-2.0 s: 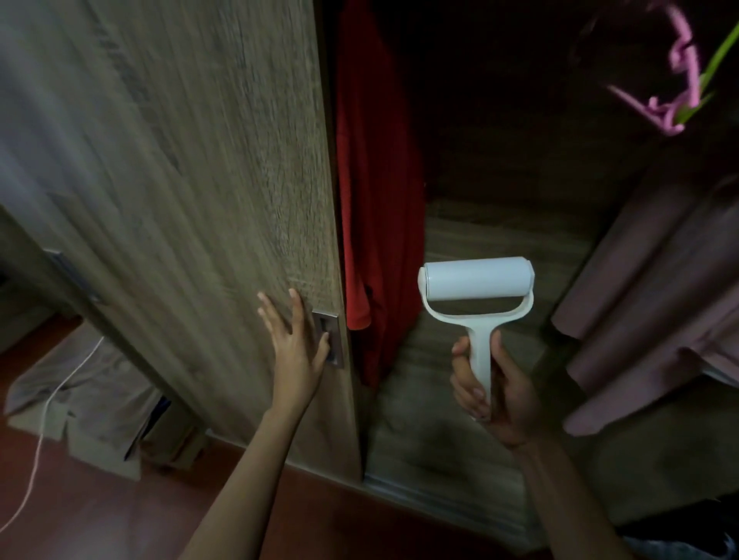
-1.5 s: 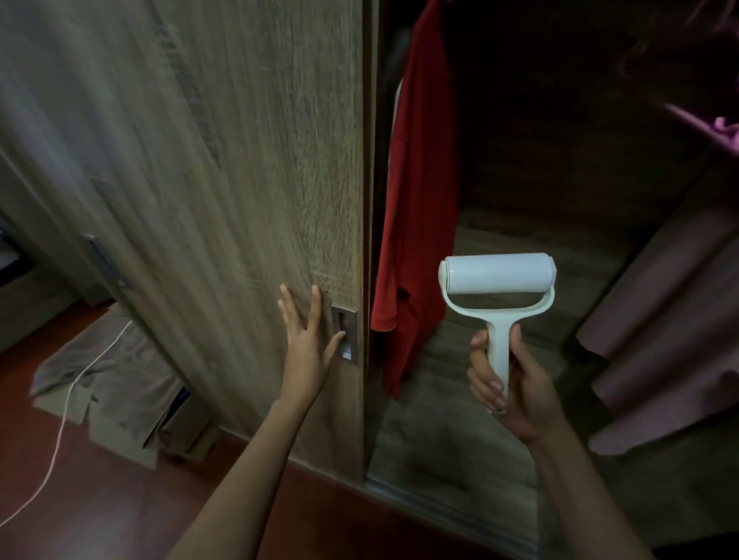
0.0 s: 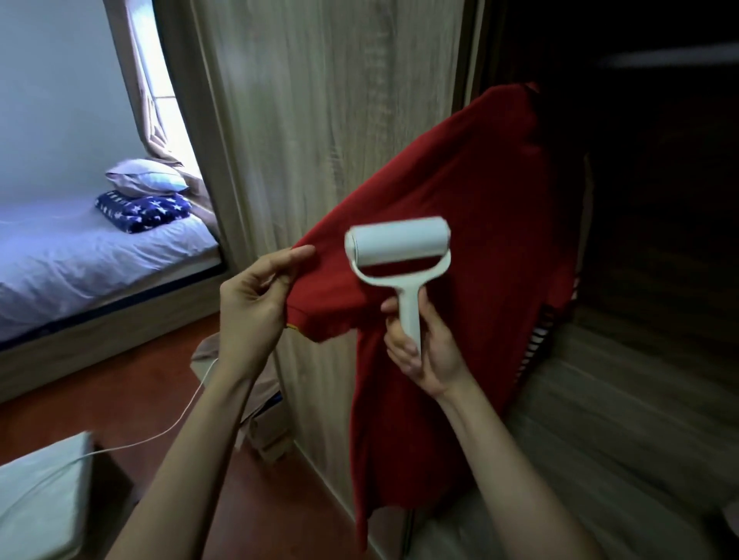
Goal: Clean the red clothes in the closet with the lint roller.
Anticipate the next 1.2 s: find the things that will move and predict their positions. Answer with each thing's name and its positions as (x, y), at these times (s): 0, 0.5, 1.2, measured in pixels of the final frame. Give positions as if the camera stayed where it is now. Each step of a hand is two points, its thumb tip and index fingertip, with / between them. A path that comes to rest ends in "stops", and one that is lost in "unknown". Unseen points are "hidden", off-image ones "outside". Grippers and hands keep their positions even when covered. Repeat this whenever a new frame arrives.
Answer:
white lint roller: (403, 274) (383, 313) (425, 315)
red polo shirt: (473, 266) (458, 262) (461, 250)
left hand: (297, 267)/(308, 251) (296, 257)/(302, 238) (305, 305)/(324, 264)
right hand: (418, 292)/(381, 313) (400, 318)/(366, 338) (433, 327)/(405, 340)

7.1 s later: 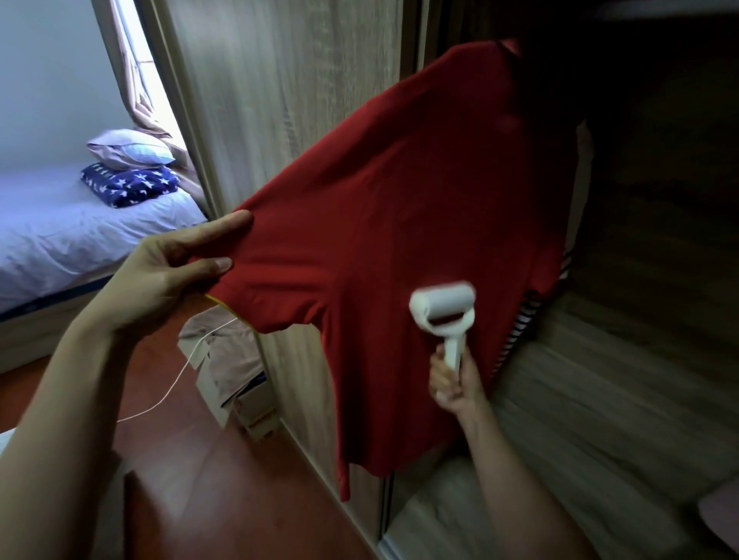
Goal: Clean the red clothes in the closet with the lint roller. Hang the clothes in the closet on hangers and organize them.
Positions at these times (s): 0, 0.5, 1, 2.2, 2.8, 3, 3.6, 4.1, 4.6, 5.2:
white lint roller: hidden hidden (345, 310) (461, 435) outside hidden hidden hidden hidden hidden
red polo shirt: hidden hidden (414, 249) (418, 305) outside stops

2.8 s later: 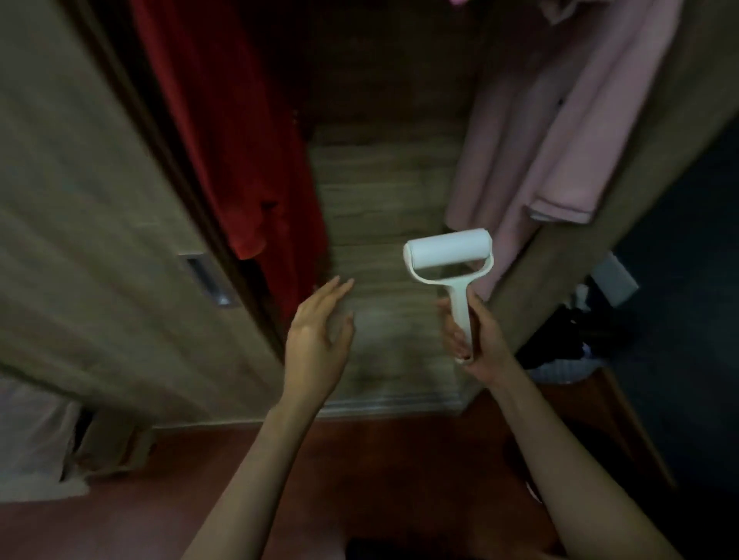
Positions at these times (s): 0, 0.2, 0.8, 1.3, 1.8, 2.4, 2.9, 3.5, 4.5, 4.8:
white lint roller: (454, 278) (615, 342) outside outside outside outside hidden hidden hidden hidden
left hand: (349, 315)/(348, 282) (485, 346)/(494, 320) outside outside outside outside (716, 296)/outside unknown
right hand: (465, 290)/(432, 306) (618, 357)/(565, 363) outside outside outside outside outside unknown

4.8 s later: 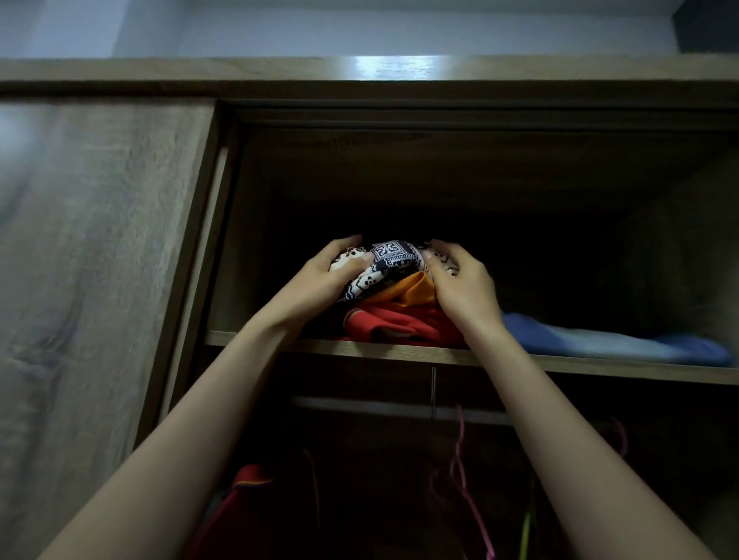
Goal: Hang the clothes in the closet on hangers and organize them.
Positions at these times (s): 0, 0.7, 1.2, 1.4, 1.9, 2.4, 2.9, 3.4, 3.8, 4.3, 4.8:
black and white patterned garment: (390, 260) (397, 286) (391, 286) (455, 269) (613, 270) (565, 302) (576, 303) stops
orange T-shirt: (404, 291) (404, 291) (404, 291) (404, 291) (404, 291) (404, 291) (404, 291) (386, 292) (384, 287) (386, 273) (384, 319)
left hand: (371, 253)/(366, 234) (372, 252)/(358, 251) (395, 281)/(376, 194) (467, 278)/(444, 177) (613, 269)/(596, 200) (549, 293)/(534, 267) (566, 301)/(563, 253) (340, 281)/(327, 282) (357, 276)/(364, 281) (351, 267)/(360, 228) (369, 298)/(335, 240)
right hand: (426, 249)/(430, 239) (465, 239)/(474, 250) (425, 273)/(452, 214) (497, 273)/(521, 204) (643, 260)/(672, 205) (610, 297)/(615, 274) (650, 298)/(657, 256) (439, 280)/(436, 270) (416, 264)/(411, 272) (422, 286)/(422, 248) (429, 293)/(434, 265)

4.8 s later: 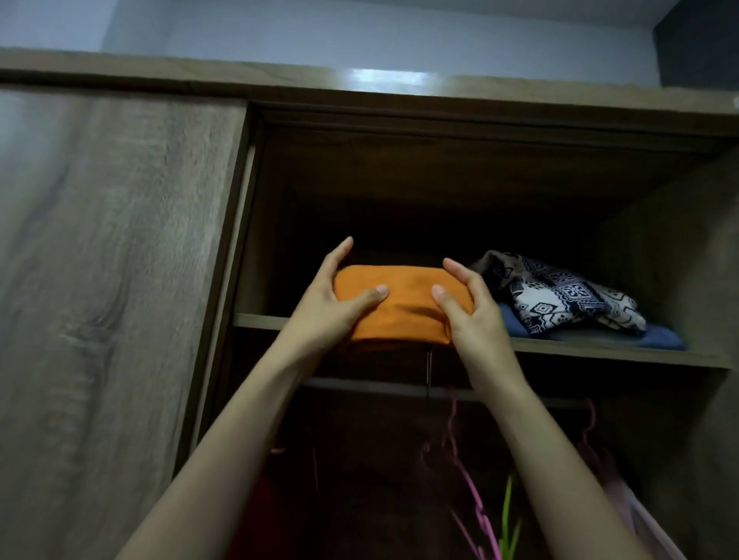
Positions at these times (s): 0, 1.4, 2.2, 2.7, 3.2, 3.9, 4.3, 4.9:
orange T-shirt: (401, 303) outside outside outside outside outside outside outside
left hand: (388, 285)/(355, 232) outside outside outside outside outside outside outside
right hand: (438, 282)/(441, 257) outside outside outside outside outside outside outside

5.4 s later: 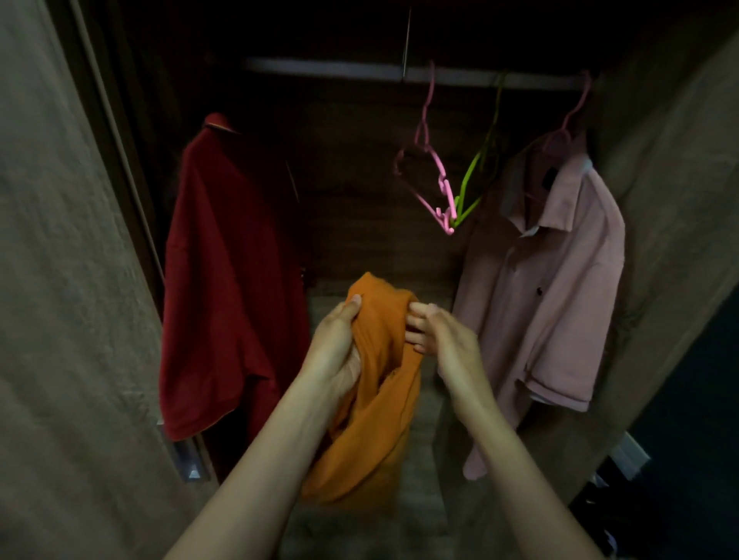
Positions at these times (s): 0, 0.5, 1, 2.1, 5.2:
orange T-shirt: (375, 393) (381, 410) (387, 428) (392, 387) (316, 370)
pink plastic hanger: (432, 167) (432, 167) (432, 167) (432, 167) (420, 358)

